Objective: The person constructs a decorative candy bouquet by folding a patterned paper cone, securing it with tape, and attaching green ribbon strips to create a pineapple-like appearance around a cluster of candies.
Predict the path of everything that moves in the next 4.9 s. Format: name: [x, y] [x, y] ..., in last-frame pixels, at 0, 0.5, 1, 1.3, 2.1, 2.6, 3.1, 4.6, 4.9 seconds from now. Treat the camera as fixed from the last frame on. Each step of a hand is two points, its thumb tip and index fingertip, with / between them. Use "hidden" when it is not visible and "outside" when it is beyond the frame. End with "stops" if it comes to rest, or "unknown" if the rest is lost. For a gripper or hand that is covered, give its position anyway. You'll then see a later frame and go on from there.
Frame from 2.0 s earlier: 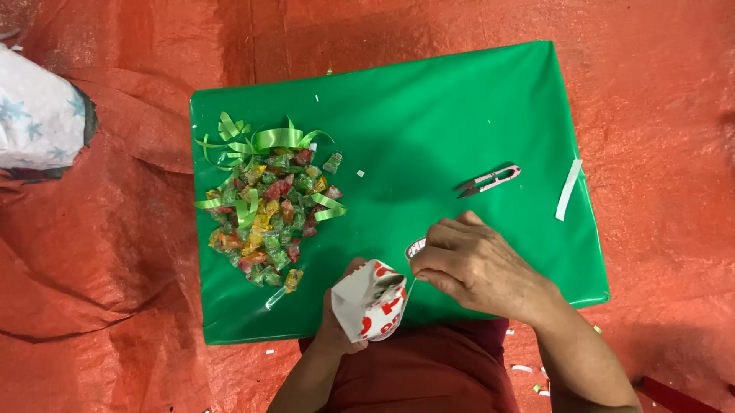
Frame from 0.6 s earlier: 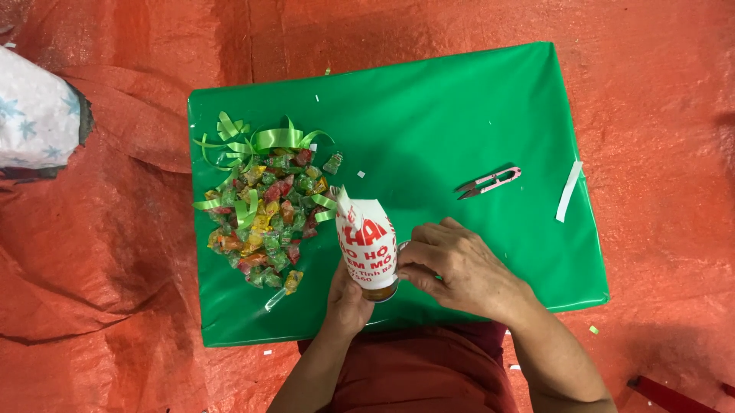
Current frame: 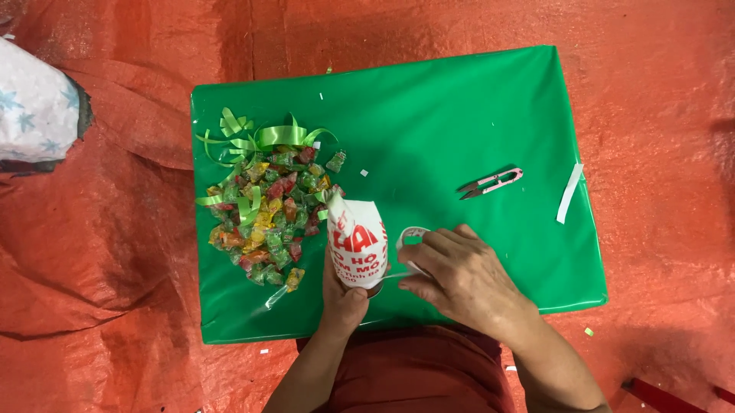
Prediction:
can wrapped in a white and red paper cone: [358, 244] [368, 256] [370, 264] [339, 238] [346, 278] [356, 285] [342, 256] [340, 234] [341, 231]
roll of white double-sided tape: [416, 249] [415, 267] [419, 266] [404, 261] [408, 275] [411, 285] [410, 255] stops
left hand: [363, 296]/[338, 228] [357, 302]/[358, 244] [350, 291]/[364, 241] [356, 292]/[353, 243] [360, 323]/[342, 255] [356, 297]/[349, 233] [367, 303]/[350, 252] [351, 290]/[343, 241] [371, 288]/[355, 245]
right hand: [397, 277]/[404, 264] [409, 294]/[413, 282] [399, 292]/[409, 280] [390, 300]/[385, 263] [391, 297]/[392, 291] [388, 302]/[396, 283] [378, 293]/[388, 275] [388, 274]/[387, 260] [397, 263]/[398, 264]

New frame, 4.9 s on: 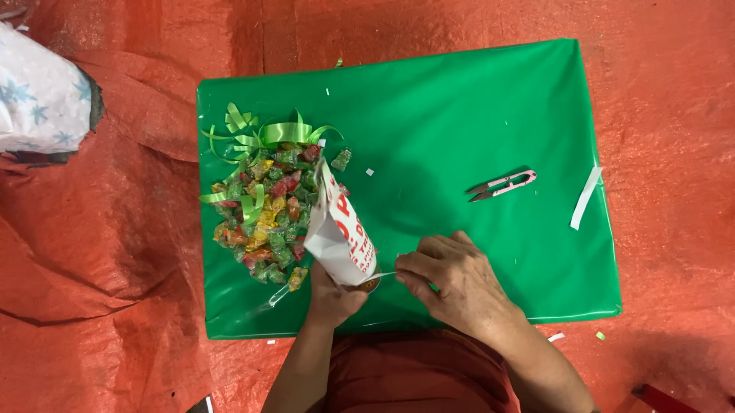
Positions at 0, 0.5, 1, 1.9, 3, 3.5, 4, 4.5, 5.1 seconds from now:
can wrapped in a white and red paper cone: [342, 235] [350, 215] [354, 224] [355, 234] [353, 229] [423, 251] [435, 255] [430, 258] [392, 255]
roll of white double-sided tape: [410, 255] [408, 249] [408, 249] [408, 249] [461, 202] stops
pink thread snips: [503, 185] [486, 187] [431, 256] [377, 264] [497, 200] stops
left hand: [372, 293]/[357, 249] [373, 248]/[342, 207] [361, 253]/[340, 216] [354, 260]/[332, 224] [351, 284]/[361, 233] [399, 308]/[385, 224] [392, 301]/[386, 292] [386, 309]/[379, 301] [379, 316]/[381, 250]
right hand: [398, 271]/[398, 272] [486, 189]/[476, 173] [429, 275]/[421, 248] [371, 268]/[382, 265] [462, 230]/[455, 225] [419, 305]/[422, 233] [417, 308]/[431, 247] [416, 312]/[427, 251] [405, 305]/[413, 233]

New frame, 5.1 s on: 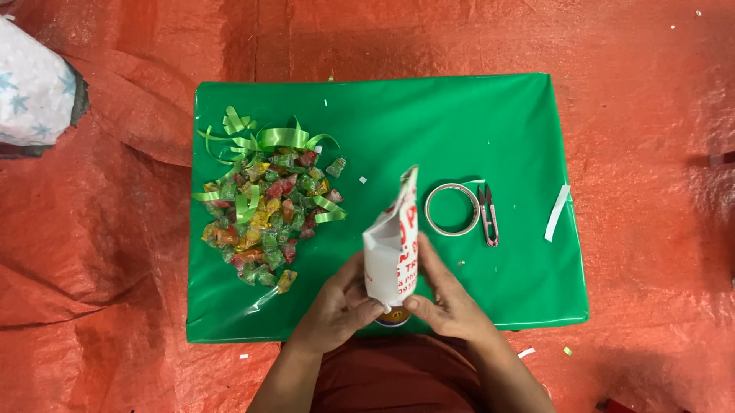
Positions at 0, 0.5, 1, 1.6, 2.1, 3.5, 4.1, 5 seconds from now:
can wrapped in a white and red paper cone: [393, 255] [365, 255] [372, 292] [353, 264] [379, 295] [363, 252] [372, 249] [434, 370]
white tape backing strip: hidden hidden hidden hidden hidden [409, 285] [420, 279] [446, 279]
left hand: [380, 312]/[382, 249] [382, 312]/[353, 245] [386, 300]/[355, 261] [381, 305]/[339, 260] [392, 297]/[345, 278] [374, 314]/[359, 252] [333, 284]/[381, 239] [373, 364]/[427, 287]
right hand: [404, 303]/[412, 235] [405, 295]/[404, 291] [406, 299]/[400, 286] [402, 292]/[393, 288] [407, 297]/[399, 285] [408, 287]/[407, 289] [452, 279]/[449, 286] [487, 235]/[483, 234]

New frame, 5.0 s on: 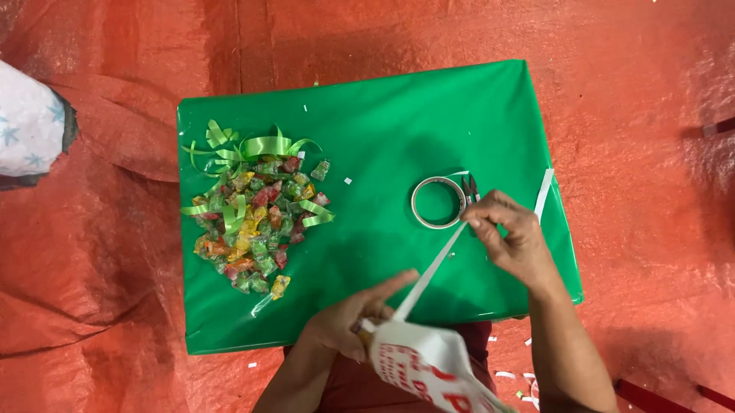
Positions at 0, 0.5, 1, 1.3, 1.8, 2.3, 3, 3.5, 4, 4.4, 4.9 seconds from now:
can wrapped in a white and red paper cone: [423, 363] [436, 365] [412, 229] [421, 225] [382, 234] [375, 238] [358, 252] [371, 246] stops
white tape backing strip: [431, 271] [483, 247] [530, 316] [565, 367] [565, 367] [565, 367] [565, 367] [565, 367] hidden hidden hidden
left hand: [360, 362]/[413, 280] [380, 364]/[423, 332] [400, 285]/[358, 217] [409, 275]/[347, 221] [386, 282]/[321, 240] [388, 276]/[357, 223] [373, 274]/[321, 222] [371, 272]/[349, 222] [288, 285]/[275, 266] [269, 341]/[271, 339] [296, 359]/[295, 356]
right hand: [467, 224]/[462, 223] [555, 179]/[547, 185] unknown

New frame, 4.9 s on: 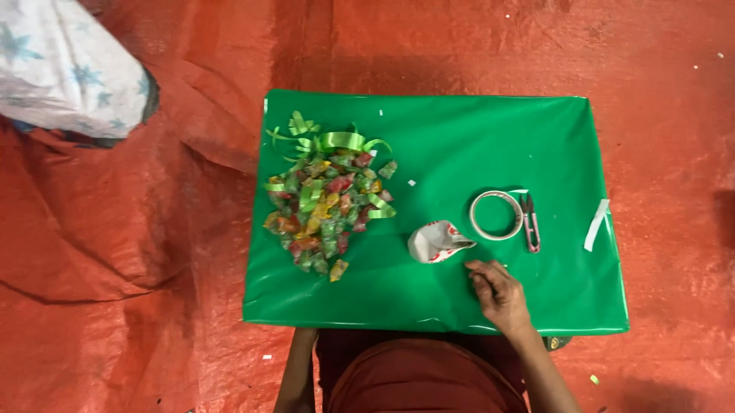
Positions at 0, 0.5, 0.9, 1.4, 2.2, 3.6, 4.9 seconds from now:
short green ribbon strip: [307, 197] [307, 197] [307, 197] [309, 195] [299, 197] [354, 198] [354, 198]
left hand: [316, 361]/[313, 358] [332, 347]/[332, 339] [286, 349]/[288, 355] [299, 204]/[290, 190] [284, 208]/[277, 198] [435, 275]/[422, 236] [420, 271]/[407, 220]
right hand: [475, 277]/[465, 267] [466, 280]/[457, 268] [465, 290]/[455, 279] [471, 292]/[462, 284] [467, 281]/[458, 270] [450, 260]/[449, 233] [471, 270]/[483, 236]

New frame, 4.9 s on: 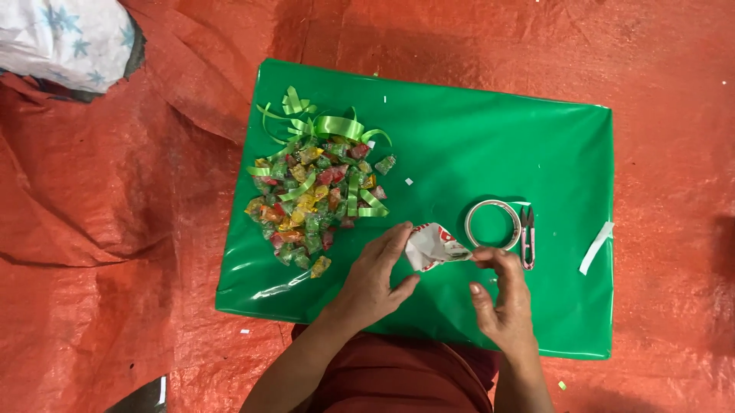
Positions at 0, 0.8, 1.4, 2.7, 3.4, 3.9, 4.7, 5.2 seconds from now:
can wrapped in a white and red paper cone: [434, 247] [426, 249] [426, 249] [426, 249] [424, 245] [427, 243] [418, 242] [409, 248]
short green ribbon strip: [353, 192] [353, 192] [354, 199] [505, 335] [529, 297] [520, 294] [467, 253] [455, 275]
left hand: [415, 277]/[408, 225] [330, 142]/[337, 125] [351, 187]/[351, 178] [451, 326]/[456, 290] [450, 257]/[446, 240] [446, 251]/[445, 243] [440, 252]/[439, 223] [427, 264]/[410, 201]
right hand: [470, 283]/[487, 250] [496, 297]/[494, 279] [490, 292]/[485, 278] [475, 310]/[473, 303] [481, 277]/[464, 260] [472, 268]/[462, 256] [428, 271]/[438, 223] [410, 275]/[442, 216]

